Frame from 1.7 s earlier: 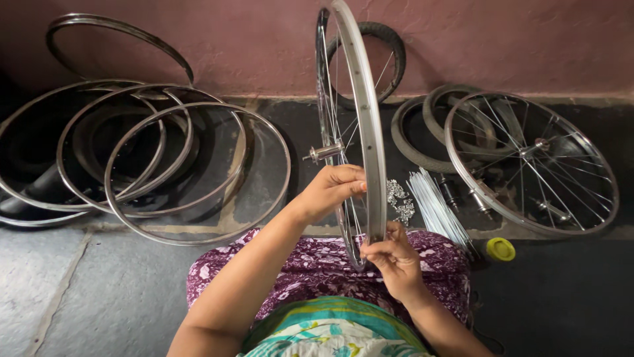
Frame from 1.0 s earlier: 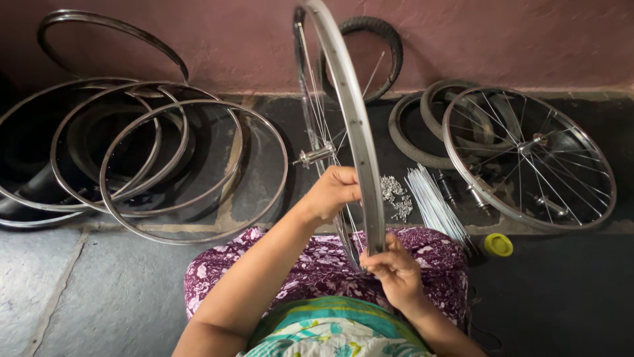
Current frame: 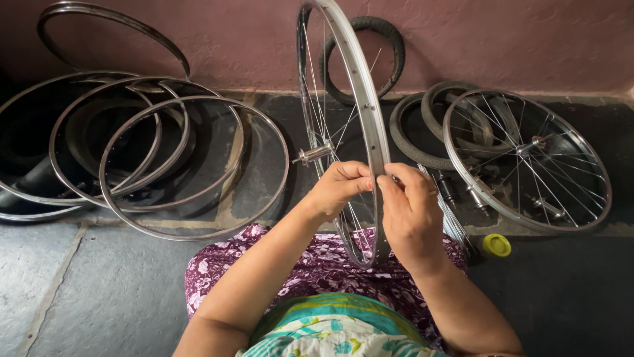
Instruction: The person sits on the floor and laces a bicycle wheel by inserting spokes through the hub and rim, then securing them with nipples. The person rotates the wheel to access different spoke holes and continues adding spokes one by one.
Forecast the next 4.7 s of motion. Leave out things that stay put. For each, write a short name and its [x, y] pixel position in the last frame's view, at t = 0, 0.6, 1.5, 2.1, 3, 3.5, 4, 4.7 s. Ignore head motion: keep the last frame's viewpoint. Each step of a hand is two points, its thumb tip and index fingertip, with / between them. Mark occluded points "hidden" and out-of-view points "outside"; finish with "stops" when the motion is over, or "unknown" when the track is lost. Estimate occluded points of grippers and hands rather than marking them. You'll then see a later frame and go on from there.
right hand: [383, 185]/[380, 175] [387, 181]/[388, 176] [385, 186]/[383, 177] [392, 230]/[409, 211] [370, 254]/[392, 236] stops

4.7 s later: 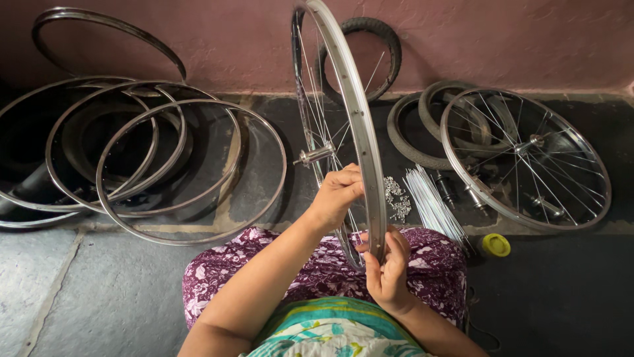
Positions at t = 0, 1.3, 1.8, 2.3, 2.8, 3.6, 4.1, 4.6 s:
partly laced bicycle wheel: [339, 141] [341, 141] [341, 141] [344, 139] [343, 138] [310, 134] [290, 125] [307, 122]
left hand: [367, 186]/[375, 185] [369, 188]/[376, 185] [371, 167]/[375, 142] [383, 183]/[387, 170] [384, 188]/[391, 177] [317, 183]/[298, 139] [233, 156]/[233, 105] [245, 141]/[252, 91]
right hand: [369, 255]/[387, 235] [368, 255]/[387, 235] [369, 257]/[391, 235] [385, 121]/[381, 113] [373, 131]/[371, 128] [395, 153]/[404, 127] [325, 191]/[315, 176] [300, 197]/[294, 188]

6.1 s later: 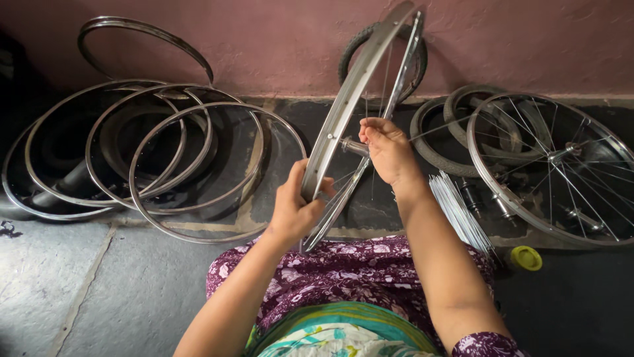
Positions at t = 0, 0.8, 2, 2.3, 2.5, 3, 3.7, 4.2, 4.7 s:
partly laced bicycle wheel: [357, 134] [351, 134] [352, 133] [351, 136] [351, 138] [365, 139] [367, 145] [353, 147] [347, 151]
left hand: [317, 200]/[319, 166] [351, 184]/[356, 153] [342, 219]/[351, 192] [345, 216]/[351, 191] [351, 207]/[353, 182] [408, 199]/[403, 187] [395, 194]/[398, 195] [392, 198]/[395, 202] [381, 195]/[387, 197]
right hand: [366, 132]/[362, 125] [369, 157]/[365, 148] [416, 215]/[415, 210] [412, 210]/[416, 206] [417, 194]/[418, 195] [381, 265]/[377, 258] [387, 266]/[387, 264] [387, 261]/[389, 260] [391, 262]/[391, 260]

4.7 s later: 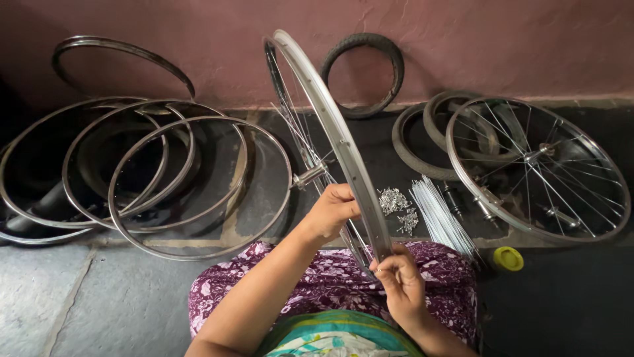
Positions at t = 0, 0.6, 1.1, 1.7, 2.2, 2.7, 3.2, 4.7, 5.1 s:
left hand: [364, 203]/[370, 204] [366, 200]/[372, 199] [365, 200]/[371, 198] [373, 201]/[376, 198] [373, 198]/[377, 196] [370, 198]/[375, 198] [370, 197]/[377, 196] [375, 198]/[385, 196] [372, 201]/[382, 198]
right hand: [378, 269]/[378, 268] [386, 214]/[383, 205] [372, 207]/[372, 199] [383, 204]/[380, 196] [381, 200]/[381, 192] [379, 199]/[380, 191] [374, 203]/[375, 195] [397, 247]/[416, 227] [399, 259]/[414, 236]

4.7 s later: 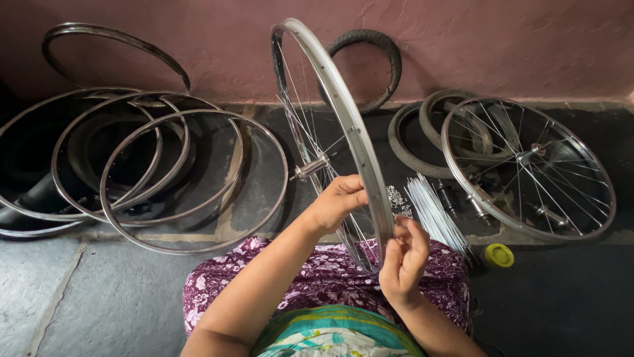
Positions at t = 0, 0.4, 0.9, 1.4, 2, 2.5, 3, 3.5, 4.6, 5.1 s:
partly laced bicycle wheel: [332, 152] [330, 153] [327, 153] [329, 153] [329, 153] [339, 148] [340, 148] [302, 136] [317, 129] [321, 132]
left hand: [372, 195]/[381, 192] [369, 197]/[379, 194] [366, 197]/[376, 199] [368, 193]/[376, 196] [370, 195]/[379, 191] [364, 195]/[367, 190] [365, 189]/[371, 188] [273, 196]/[276, 170] [255, 179]/[257, 160] [276, 189]/[279, 169]
right hand: [393, 243]/[412, 223] [394, 254]/[409, 232] [394, 254]/[403, 232] [394, 255]/[401, 232] [392, 252]/[400, 233] [379, 250]/[383, 230] [374, 252]/[376, 233] [327, 238]/[295, 237] [311, 140]/[305, 130] [311, 137]/[307, 127]

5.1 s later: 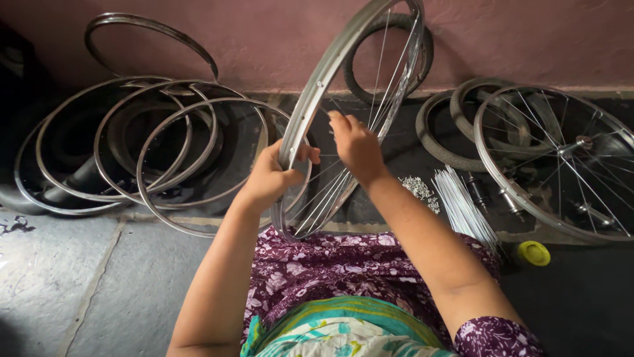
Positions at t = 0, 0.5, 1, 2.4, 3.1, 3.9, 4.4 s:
partly laced bicycle wheel: [347, 121] [348, 127] [361, 120] [360, 125] [359, 124] [368, 146] [376, 145]
left hand: [301, 177]/[304, 158] [301, 196]/[311, 170] [341, 211]/[341, 192] [346, 187]/[365, 143] [368, 166]/[366, 157] [383, 191]/[393, 190] [396, 189]/[398, 187]
right hand: [336, 127]/[333, 116] [339, 125]/[334, 114] [359, 125]/[358, 119] [417, 218]/[425, 214] [408, 201]/[407, 203] [364, 264]/[359, 264] [366, 270]/[362, 271]

